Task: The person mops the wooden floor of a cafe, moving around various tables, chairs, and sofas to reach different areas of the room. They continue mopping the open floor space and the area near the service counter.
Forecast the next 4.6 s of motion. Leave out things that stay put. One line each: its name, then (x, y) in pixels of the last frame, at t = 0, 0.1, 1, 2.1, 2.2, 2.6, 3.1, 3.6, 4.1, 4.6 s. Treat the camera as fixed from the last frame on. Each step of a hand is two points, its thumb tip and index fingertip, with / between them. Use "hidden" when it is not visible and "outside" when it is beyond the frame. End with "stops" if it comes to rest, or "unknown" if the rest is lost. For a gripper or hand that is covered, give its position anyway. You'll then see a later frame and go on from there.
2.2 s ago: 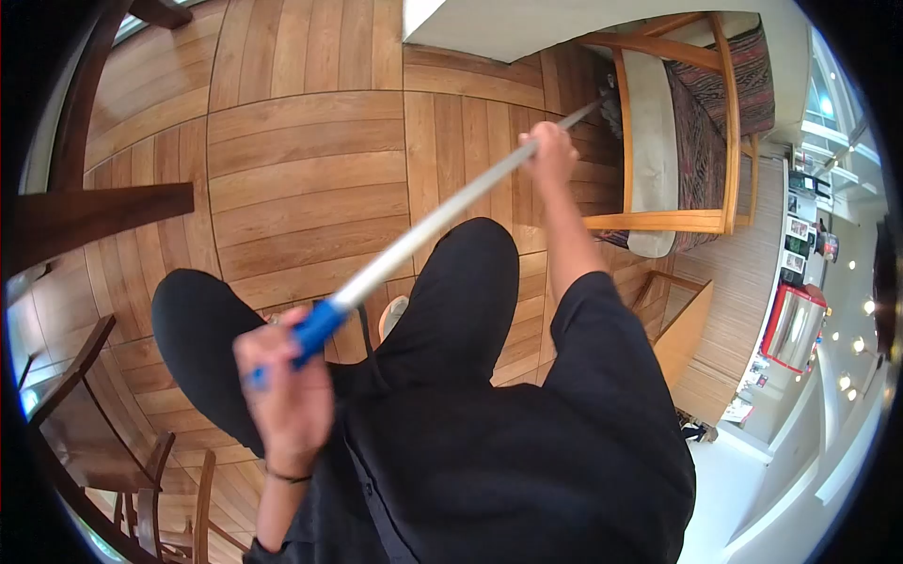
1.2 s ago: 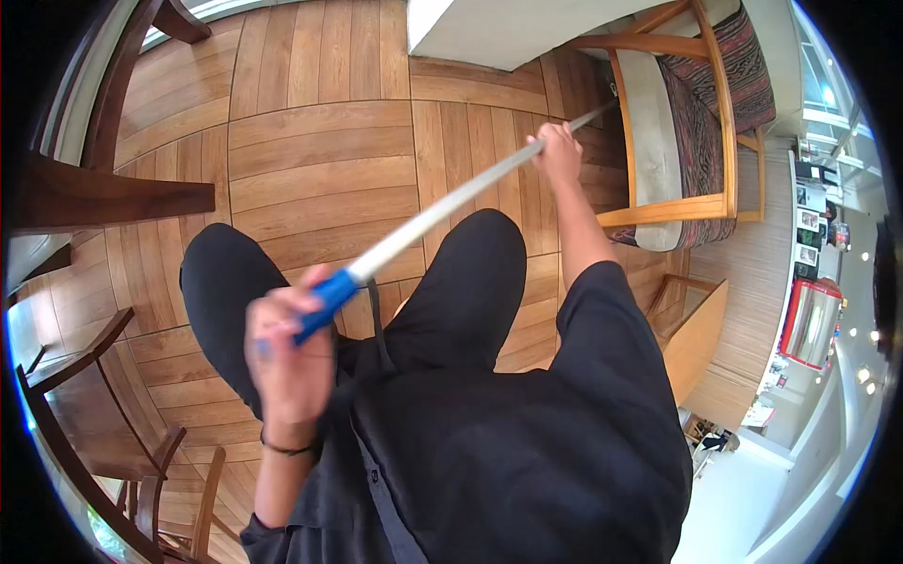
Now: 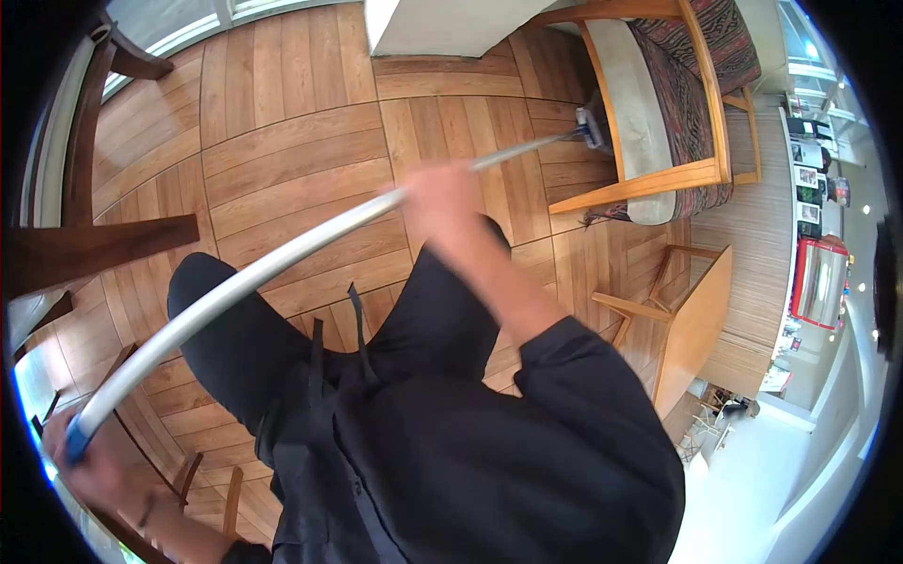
string mop with silver pole and blue grip: (392, 200) (363, 244) (407, 189) (386, 156) (370, 186) (379, 186) (353, 207) (399, 178) (372, 232) (448, 172)
right hand: (388, 195)/(409, 199) (281, 285)/(288, 291) (406, 187)/(402, 185) (409, 221)/(444, 174) (366, 192)/(373, 157) (424, 167)/(423, 167) (359, 209)/(351, 208) (453, 157)/(451, 153) (301, 257)/(305, 258) (472, 159)/(476, 160)

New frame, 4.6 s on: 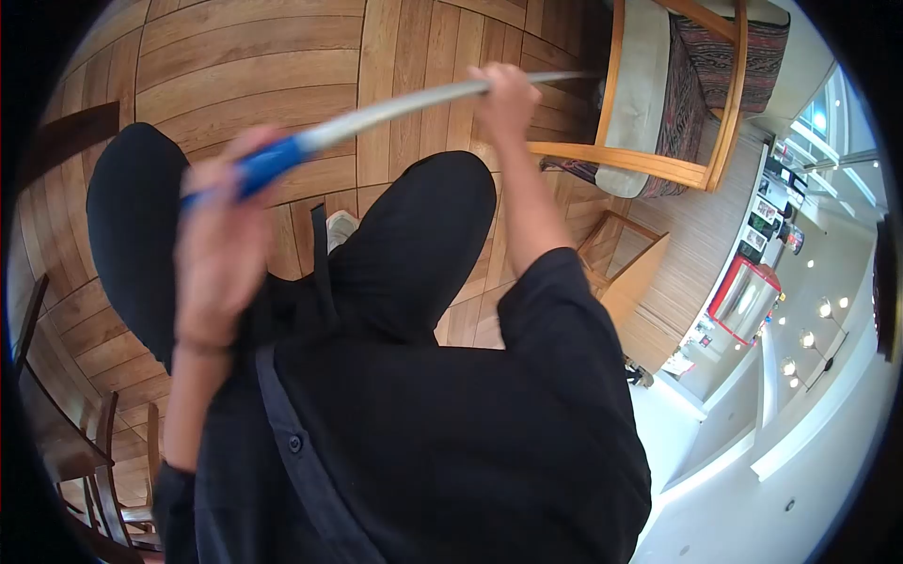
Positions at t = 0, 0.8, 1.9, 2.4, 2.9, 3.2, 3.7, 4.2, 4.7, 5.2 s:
string mop with silver pole and blue grip: (463, 89) (393, 99) hidden hidden outside outside outside outside (738, 460) (755, 475)
right hand: (473, 78)/(476, 80) (293, 131)/(279, 132) unknown

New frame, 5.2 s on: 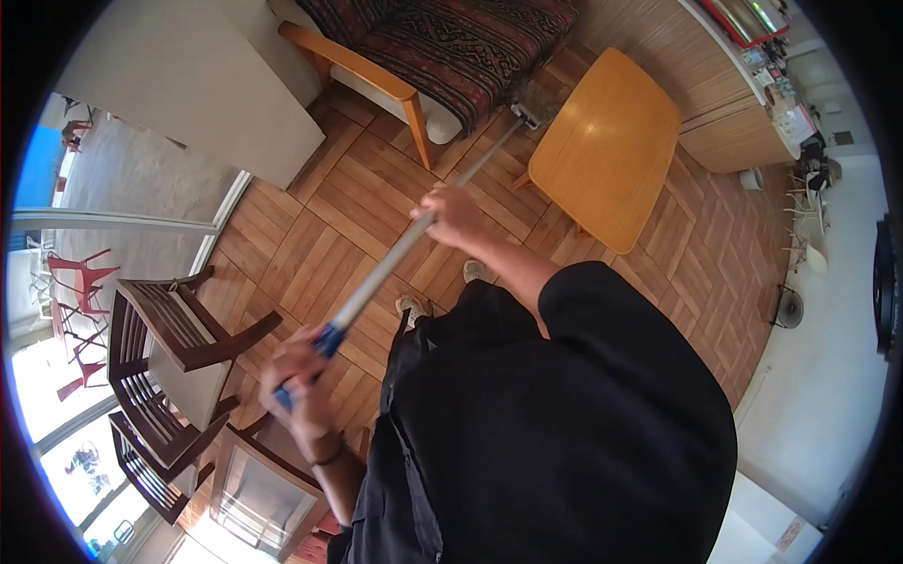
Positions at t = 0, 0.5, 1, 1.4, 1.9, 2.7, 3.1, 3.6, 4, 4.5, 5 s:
string mop with silver pole and blue grip: (426, 220) (367, 270) (508, 56) (525, 64) (441, 114) (581, 29) (582, 32) (516, 74) (511, 76) outside (537, 45)
left hand: (299, 385)/(308, 372) (164, 542)/(182, 547) (463, 51)/(451, 59) (504, 85)/(501, 79) (155, 313)/(190, 289) (597, 46)/(590, 35) (593, 50)/(586, 39) (476, 110)/(440, 118) (495, 123)/(454, 123) (560, 11)/(551, 8) (507, 87)/(499, 86)
right hand: (421, 218)/(427, 217) (328, 320)/(347, 311) (501, 88)/(494, 86) (516, 88)/(522, 75) (393, 159)/(420, 164) (567, 52)/(566, 48) (566, 55)/(568, 46) (481, 100)/(496, 105) (479, 109)/(493, 114) (560, 44)/(573, 32) (541, 127)/(558, 107)

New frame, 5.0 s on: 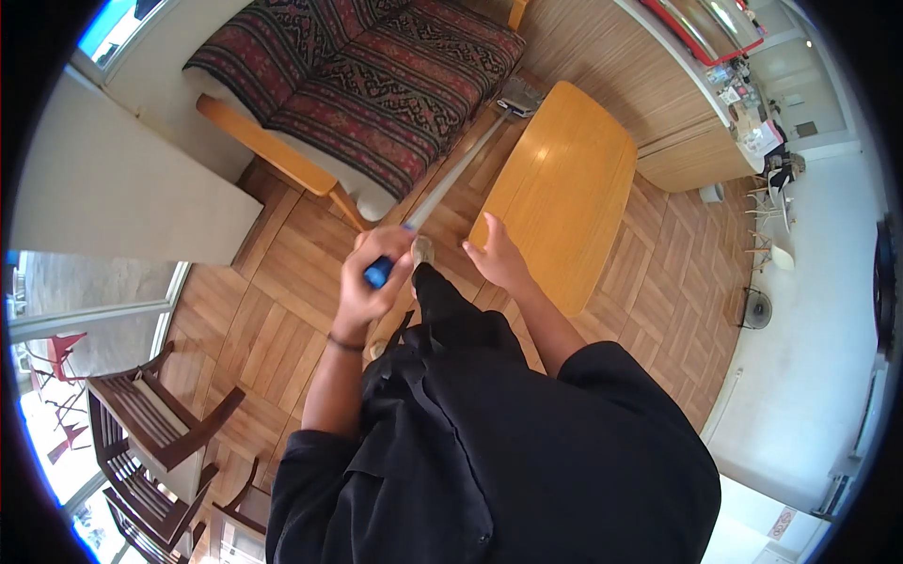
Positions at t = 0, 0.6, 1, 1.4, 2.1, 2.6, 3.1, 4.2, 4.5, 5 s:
string mop with silver pole and blue grip: (449, 180) (331, 410) (377, 346) (425, 303) (384, 520) (459, 515) (554, 497) (587, 535) outside outside
left hand: (410, 257)/(398, 259) outside outside (344, 509)/(325, 488) outside outside outside outside outside outside
right hand: (468, 246)/(490, 214) (348, 402)/(331, 381) (373, 330)/(381, 324) (430, 262)/(441, 259) (371, 521)/(371, 513) (409, 524)/(404, 518) (489, 499)/(482, 494) (505, 500)/(508, 491) (490, 537)/(494, 530) outside

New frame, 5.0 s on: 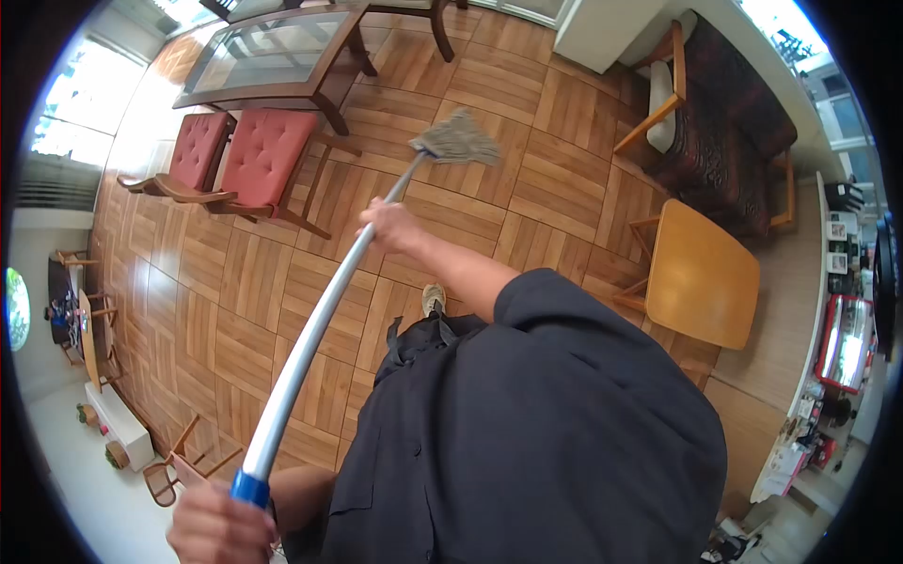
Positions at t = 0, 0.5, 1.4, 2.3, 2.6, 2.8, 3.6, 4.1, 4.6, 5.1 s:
string mop with silver pole and blue grip: (370, 231) (557, 299) (616, 374) (359, 499) (476, 529) (541, 535) outside outside outside outside
left hand: outside outside (521, 554)/(512, 542) outside unknown
right hand: (359, 235)/(372, 231) (474, 290)/(474, 287) (579, 326)/(585, 329) (333, 466)/(331, 455) unknown

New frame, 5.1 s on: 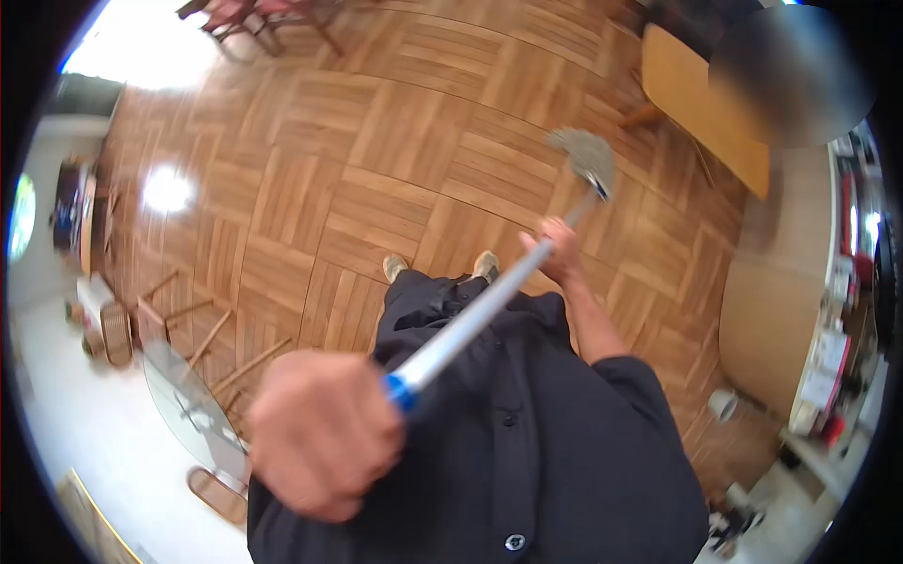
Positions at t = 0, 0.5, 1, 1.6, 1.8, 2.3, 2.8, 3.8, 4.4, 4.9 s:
string mop with silver pole and blue grip: (542, 250) (335, 332) (209, 383) (370, 407) (457, 429) (456, 468) (361, 553) (485, 535) (491, 540) outside
left hand: (334, 507)/(335, 495) (211, 462)/(209, 444) (216, 560)/(219, 553) outside outside outside outside outside outside outside
right hand: (521, 238)/(544, 243) (417, 270)/(435, 269) (259, 349)/(260, 335) (380, 366)/(380, 358) (440, 371)/(457, 357) (466, 372)/(485, 374) (363, 492)/(367, 488) (468, 479)/(477, 467) (486, 466)/(496, 463) (440, 545)/(438, 541)

